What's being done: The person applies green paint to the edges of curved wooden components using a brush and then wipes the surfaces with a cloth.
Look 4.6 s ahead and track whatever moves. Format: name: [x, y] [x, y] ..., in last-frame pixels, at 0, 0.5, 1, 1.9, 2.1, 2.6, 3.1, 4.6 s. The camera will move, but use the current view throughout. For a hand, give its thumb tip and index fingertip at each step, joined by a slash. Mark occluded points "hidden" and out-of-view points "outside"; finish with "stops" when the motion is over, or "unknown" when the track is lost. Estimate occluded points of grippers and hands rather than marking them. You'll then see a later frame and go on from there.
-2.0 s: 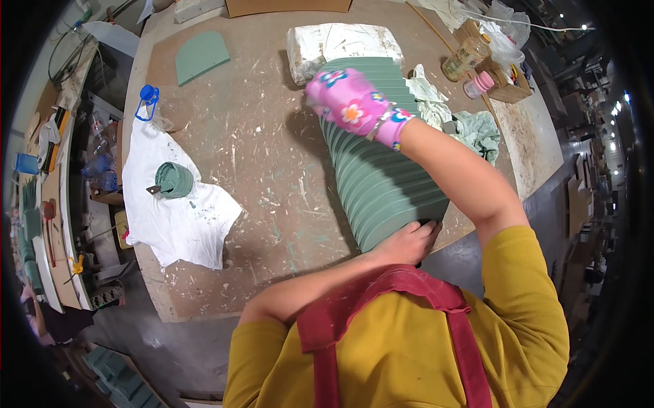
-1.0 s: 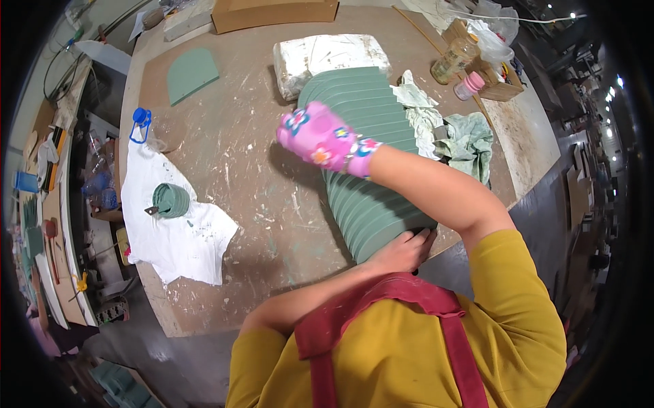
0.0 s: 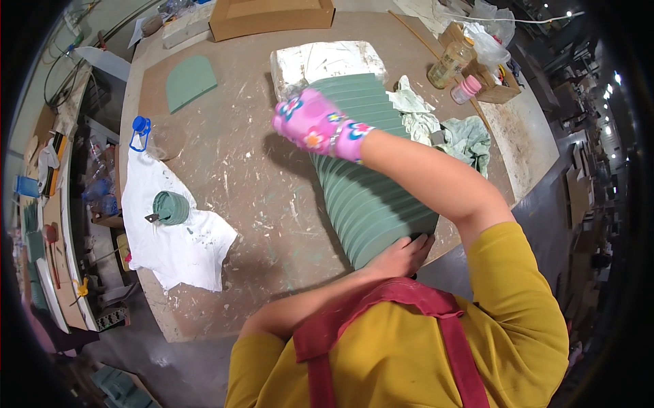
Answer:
small gray sanding sponge: [340, 80] [303, 85] [394, 73] [384, 66] [353, 75] [381, 69] [372, 73] [349, 120]
right hand: [289, 128]/[288, 122] [307, 93]/[308, 87] [386, 76]/[393, 67] [375, 66]/[385, 62] [356, 78]/[363, 71] [370, 72]/[379, 69] [370, 79]/[379, 74] [345, 135]/[349, 125]

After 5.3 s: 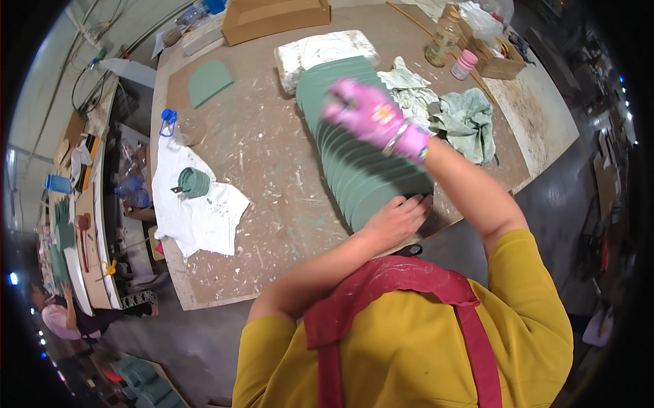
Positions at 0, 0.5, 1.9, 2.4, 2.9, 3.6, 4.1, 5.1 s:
small gray sanding sponge: [333, 101] hidden [217, 206] stops
pale green stained wiping cloth: [465, 122] [465, 122] [401, 160] [430, 159] [425, 142] [382, 143] [372, 151] [403, 164]
left hand: [415, 224]/[429, 209] [423, 240]/[434, 209] [417, 233]/[428, 217] [418, 228]/[430, 213] [429, 223]/[435, 217] [425, 215]/[436, 201] [428, 215]/[439, 199] [427, 220]/[439, 201]
right hand: [334, 108]/[339, 92] [211, 200]/[214, 199] [399, 198]/[388, 184] [427, 178]/[421, 168] [429, 170]/[421, 153] [381, 192]/[371, 190] [386, 175]/[367, 170] [393, 174]/[381, 166]

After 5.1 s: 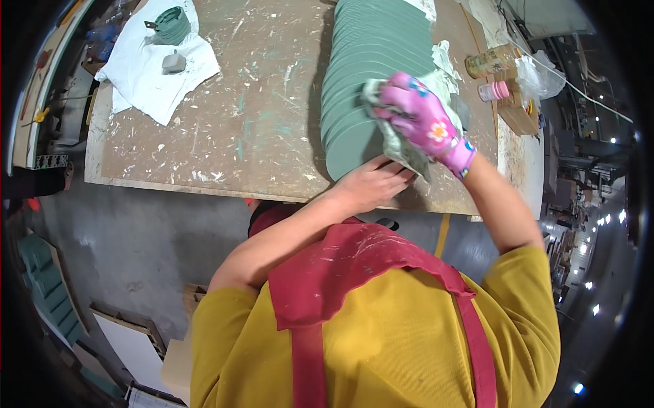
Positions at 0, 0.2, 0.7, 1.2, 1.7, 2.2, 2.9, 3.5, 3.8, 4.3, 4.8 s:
pale green stained wiping cloth: [401, 117] [434, 147] [405, 93] [360, 68] [367, 80] [427, 101] [404, 94] [415, 77] [377, 79] [407, 83] [369, 56]
left hand: [389, 189]/[410, 177] [387, 185]/[408, 174] [395, 178]/[418, 169] [400, 176]/[422, 162] [396, 175]/[419, 160] [395, 171]/[417, 158] [378, 181]/[404, 164] [356, 166]/[377, 131] [354, 172]/[366, 140] [359, 162]/[316, 99] [363, 155]/[326, 105]
right hand: [388, 119]/[383, 104] [436, 132]/[441, 123] [404, 115]/[400, 97] [359, 96]/[338, 82] [331, 109]/[311, 104] [435, 101]/[434, 84] [413, 123]/[419, 104] [396, 115]/[402, 98] [335, 101]/[337, 90] [398, 95]/[399, 80] [352, 99]/[343, 84]

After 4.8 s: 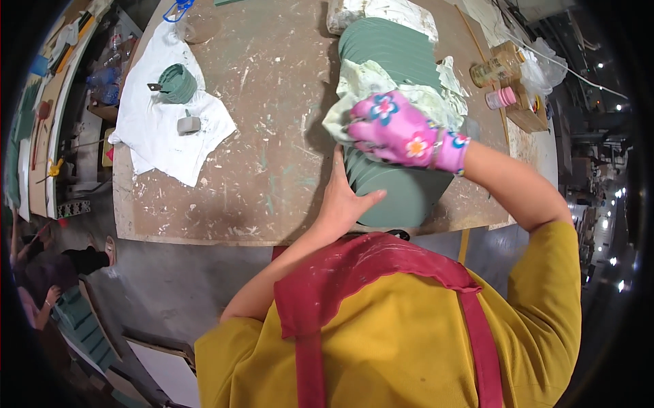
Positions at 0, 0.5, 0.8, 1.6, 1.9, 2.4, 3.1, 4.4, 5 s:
pale green stained wiping cloth: [376, 102] [451, 142] [421, 121] [420, 99] [430, 108] [390, 89] [396, 67] [451, 107] [442, 112]
left hand: [381, 193]/[341, 147] [376, 192]/[331, 141] [375, 193]/[331, 143] [380, 194]/[338, 141] [375, 189]/[330, 137] [384, 189]/[339, 136] [382, 184]/[342, 134] [376, 184]/[340, 125] [374, 185]/[334, 134]
right hand: [365, 148]/[355, 134] [447, 143]/[452, 133] [422, 137]/[424, 117] [407, 129]/[396, 113] [423, 95]/[420, 86] [369, 104]/[362, 102] [385, 93]/[368, 81] [455, 114]/[456, 95] [439, 119]/[440, 107]

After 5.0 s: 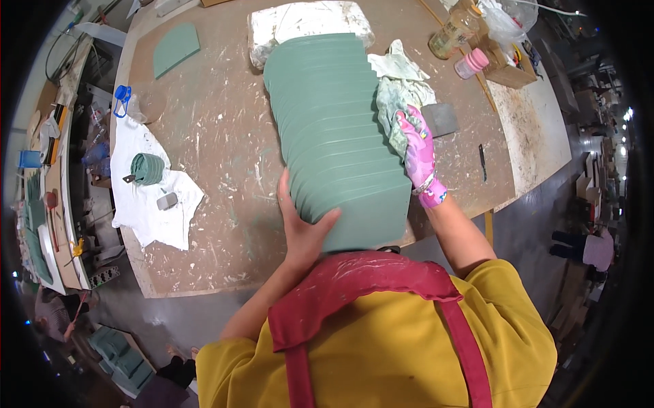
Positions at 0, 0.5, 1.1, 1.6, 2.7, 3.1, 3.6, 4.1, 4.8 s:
pale green stained wiping cloth: [400, 110] [347, 111] [340, 87] [359, 95] [380, 91] [404, 95] [349, 64] [329, 56] [392, 71]
left hand: [339, 214]/[290, 172] [362, 208]/[341, 146] [314, 153]/[297, 138] [296, 162]/[288, 142] [315, 157]/[290, 134] [315, 159]/[289, 134] [314, 149]/[279, 129] [322, 145]/[283, 121] [291, 121]/[260, 111]
right hand: [396, 120]/[398, 104] [359, 137]/[349, 113] [327, 118]/[315, 109] [316, 120]/[301, 102] [372, 74]/[364, 65] [411, 92]/[399, 76] [379, 93]/[352, 75] [355, 75]/[333, 61] [388, 50]/[381, 41]

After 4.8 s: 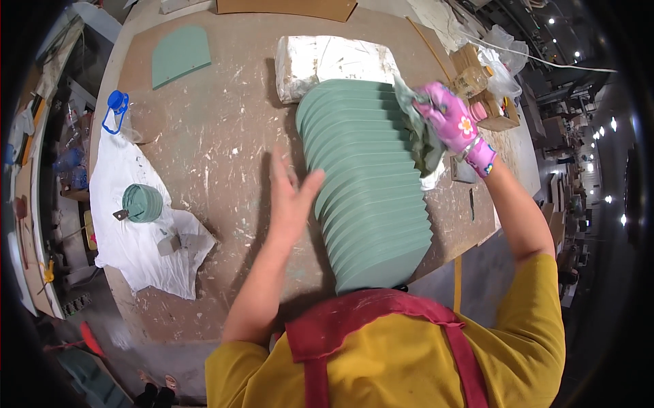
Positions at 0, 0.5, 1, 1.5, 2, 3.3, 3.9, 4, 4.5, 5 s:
pale green stained wiping cloth: [420, 128] [406, 109] [408, 108] [399, 109] [385, 108] [347, 78] [360, 83] [371, 86] [381, 101] [422, 151]
left hand: [321, 170]/[276, 149] [331, 140]/[295, 118] [328, 140]/[293, 116] [319, 145]/[289, 117] [328, 143]/[291, 118] [332, 143]/[293, 119] [332, 144]/[295, 119] [326, 145]/[290, 118] [322, 139]/[295, 113] [319, 137]/[293, 112]
right hand: [420, 107]/[413, 95] [402, 92]/[398, 78] [399, 77]/[399, 68] [398, 95]/[394, 82] [391, 111]/[380, 99] [329, 98]/[320, 82] [328, 101]/[326, 89] [360, 102]/[358, 89] [389, 121]/[378, 102] [432, 165]/[428, 152]

